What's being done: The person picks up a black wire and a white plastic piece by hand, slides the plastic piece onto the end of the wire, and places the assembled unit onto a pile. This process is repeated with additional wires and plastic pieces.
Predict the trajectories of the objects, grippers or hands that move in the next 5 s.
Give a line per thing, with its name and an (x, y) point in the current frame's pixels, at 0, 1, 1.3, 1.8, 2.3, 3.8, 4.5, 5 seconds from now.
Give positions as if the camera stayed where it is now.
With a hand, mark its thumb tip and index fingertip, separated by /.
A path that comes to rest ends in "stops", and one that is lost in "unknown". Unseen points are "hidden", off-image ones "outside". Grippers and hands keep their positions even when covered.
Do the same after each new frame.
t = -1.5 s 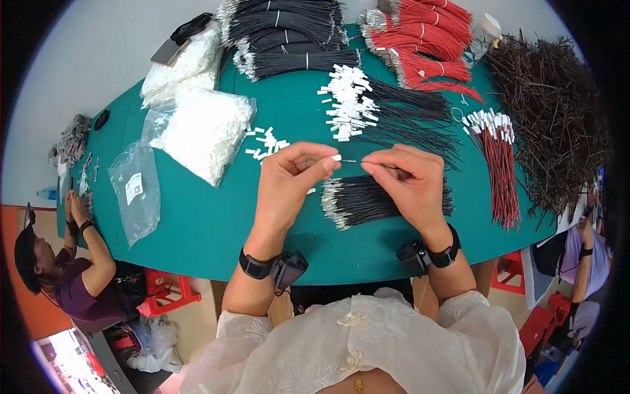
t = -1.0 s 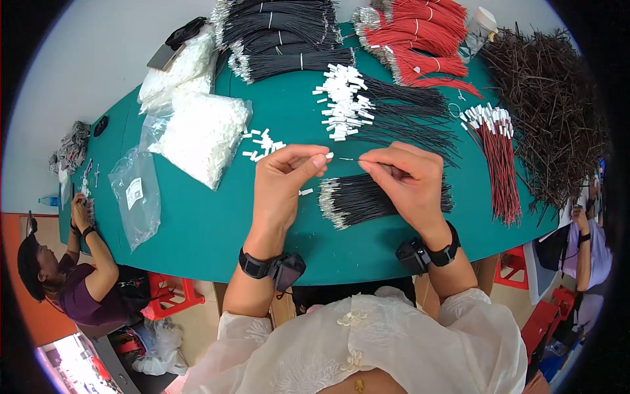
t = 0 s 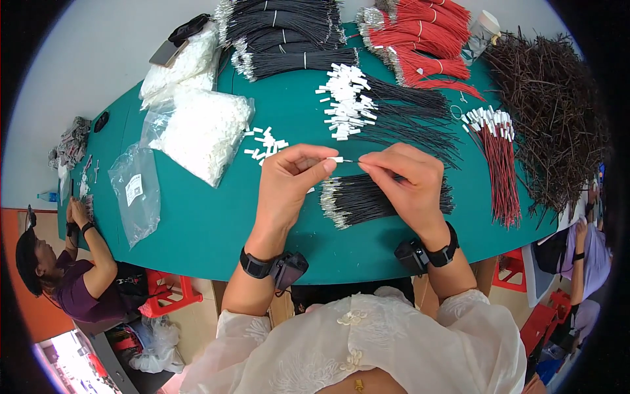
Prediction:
black wire with metal tip: (392, 171) (388, 178) (379, 129) hidden hidden hidden hidden hidden
white plastic connector: (311, 190) (311, 190) (311, 190) (312, 190) (325, 152) (333, 157) (335, 160) (338, 162)
black wire with metal tip: hidden hidden hidden (376, 183) (392, 176) (390, 166) (391, 175) (390, 177)
left hand: (332, 163)/(332, 150) (339, 169)/(339, 161) (326, 155)/(323, 145) (306, 188)/(304, 182) (321, 159)/(319, 149) (332, 161)/(330, 152) (332, 162)/(332, 154) (336, 166)/(335, 157)
right hand: (368, 166)/(366, 158) (362, 171)/(360, 166) (385, 144)/(383, 136) (362, 188)/(362, 181) (363, 177)/(360, 174) (367, 163)/(366, 153) (367, 167)/(365, 159) (364, 169)/(364, 161)

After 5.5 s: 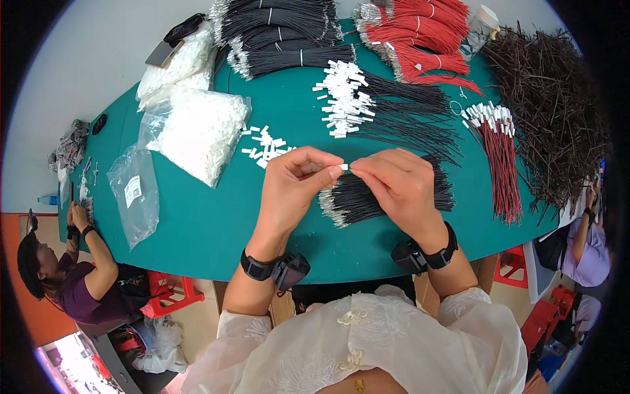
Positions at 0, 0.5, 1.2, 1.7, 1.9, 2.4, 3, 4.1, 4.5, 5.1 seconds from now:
white plastic connector: (344, 167) (343, 165) (350, 153) (355, 144) stops
black wire with metal tip: (390, 179) (388, 178) (401, 160) (409, 147) (409, 147) hidden hidden hidden hidden hidden
white plastic connector: hidden hidden hidden (297, 183) (304, 175) (322, 153) (336, 158) (332, 157) (335, 159) (337, 163)
black wire with metal tip: hidden hidden hidden (377, 181) (378, 178) (388, 166) (392, 164) (391, 168) stops
left hand: (338, 168)/(338, 160) (339, 167)/(338, 160) (316, 169)/(313, 155) (294, 189)/(296, 180) (295, 185)/(297, 179) (320, 154)/(323, 144) (331, 160)/(336, 149) (324, 153)/(331, 154) (325, 154)/(332, 158) (328, 158)/(334, 161)
right hand: (359, 171)/(358, 166) (359, 172)/(360, 165) (388, 137)/(392, 128) (360, 187)/(363, 179) (361, 179)/(364, 176) (362, 168)/(363, 160) (369, 165)/(368, 155) unknown

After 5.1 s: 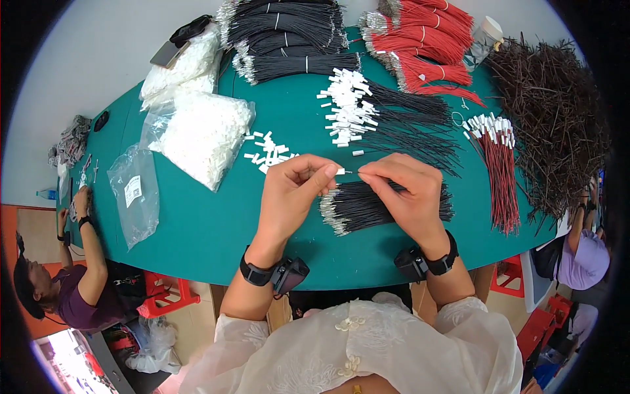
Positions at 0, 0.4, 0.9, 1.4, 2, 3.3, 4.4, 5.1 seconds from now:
white plastic connector: hidden hidden hidden hidden (297, 183) (335, 162) (336, 164) (329, 163)
black wire with metal tip: hidden hidden hidden hidden (372, 191) (393, 176) stops
left hand: (331, 166)/(337, 169) (337, 171)/(342, 169) (338, 174)/(342, 172) (340, 174)/(344, 170) (294, 185)/(292, 180) (330, 166)/(332, 154) (329, 162)/(334, 157) (325, 162)/(338, 160)
right hand: (368, 177)/(366, 169) (367, 179)/(365, 171) (364, 179)/(362, 173) (366, 177)/(364, 171) (358, 197)/(359, 189) (370, 175)/(370, 165) (371, 172)/(371, 165) (372, 168)/(373, 162)

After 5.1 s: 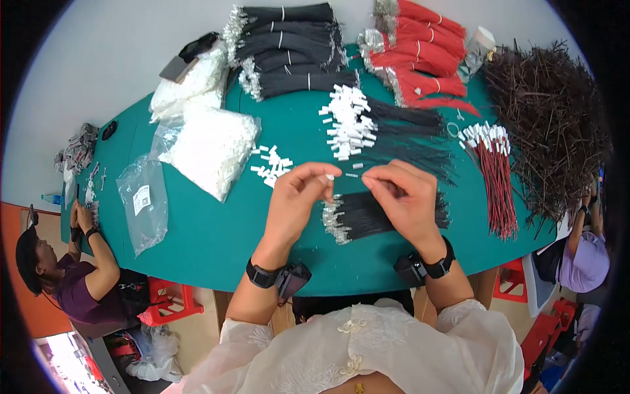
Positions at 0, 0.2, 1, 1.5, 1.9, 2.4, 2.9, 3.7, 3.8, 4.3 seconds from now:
white plastic connector: (330, 177) (327, 183) hidden hidden hidden hidden hidden hidden hidden (350, 160)
black wire with metal tip: (392, 185) (393, 186) (385, 191) (387, 189) (386, 185) (382, 184) (371, 183) (415, 182) (415, 183) (417, 172)
left hand: (326, 176)/(338, 174) (330, 182)/(338, 179) (315, 165)/(317, 164) (317, 166)/(319, 165) (186, 240)/(194, 238) (283, 319)/(287, 324) (293, 320)/(296, 322) (252, 314)/(250, 313) (251, 309)/(250, 307) (340, 158)/(345, 155)
right hand: (369, 181)/(370, 176) (368, 182)/(368, 176) (360, 184)/(360, 178) (366, 180)/(364, 175) (360, 177)/(360, 172) (361, 178)/(361, 172) (347, 177)/(345, 172) (392, 176)/(394, 171) (391, 176)/(393, 171) (393, 163)/(395, 160)

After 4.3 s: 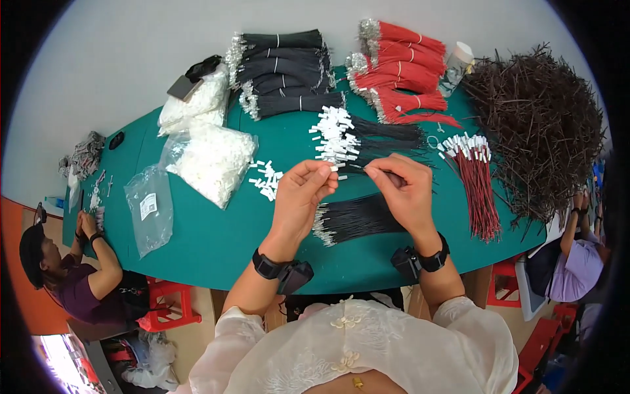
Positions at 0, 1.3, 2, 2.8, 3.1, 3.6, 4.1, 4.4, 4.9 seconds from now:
white plastic connector: (334, 168) (336, 180) (338, 181) (341, 184) hidden hidden hidden hidden hidden
black wire with metal tip: (391, 176) (378, 186) (375, 190) (374, 189) hidden hidden hidden hidden hidden
white plastic connector: hidden hidden hidden hidden hidden (285, 206) (312, 169) (318, 172) (318, 174)
black wire with metal tip: hidden hidden hidden hidden hidden (354, 209) (359, 205) (373, 184) (368, 187)
left hand: (324, 166)/(330, 164) (328, 174)/(332, 175) (331, 176)/(336, 179) (332, 178)/(337, 181) (317, 161)/(319, 158) (285, 215)/(286, 206) (312, 175)/(311, 168) (316, 174)/(320, 163) (320, 175)/(323, 169)
right hand: (369, 169)/(372, 166) (357, 181)/(357, 177) (354, 182)/(353, 178) (355, 183)/(352, 177) (371, 154)/(371, 145) (342, 213)/(344, 207) (340, 209)/(340, 205) (349, 185)/(348, 182) (348, 179)/(347, 173)

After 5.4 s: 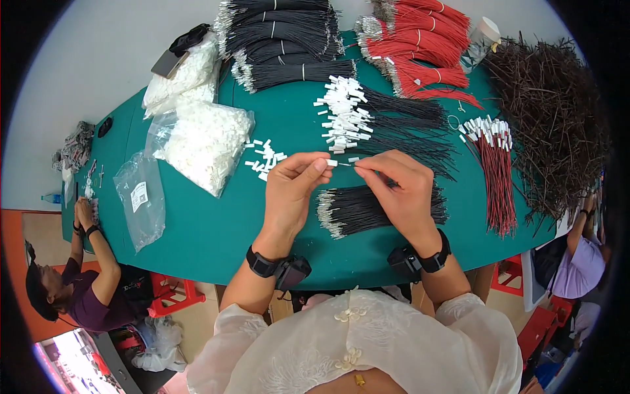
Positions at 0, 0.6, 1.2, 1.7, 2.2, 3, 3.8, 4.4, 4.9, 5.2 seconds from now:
white plastic connector: (332, 163) (335, 166) (340, 173) (344, 176) (328, 154) hidden hidden hidden hidden hidden
black wire with metal tip: (387, 177) (386, 181) (386, 185) (385, 187) (372, 152) hidden hidden hidden hidden hidden
white plastic connector: hidden hidden hidden hidden hidden (306, 157) (330, 160) (335, 164) stops
black wire with metal tip: hidden hidden hidden hidden hidden (373, 194) (390, 170) stops
left hand: (320, 160)/(325, 155) (324, 162)/(328, 163) (331, 168)/(333, 169) (336, 169)/(337, 172) (319, 156)/(319, 148) (314, 164)/(308, 157) (321, 161)/(327, 153) (328, 164)/(332, 158) stops
right hand: (363, 170)/(361, 162) (362, 172)/(360, 163) (363, 178)/(361, 172) (361, 179)/(360, 174) (376, 158)/(375, 148) (355, 197)/(356, 191) (368, 168)/(369, 159) stops

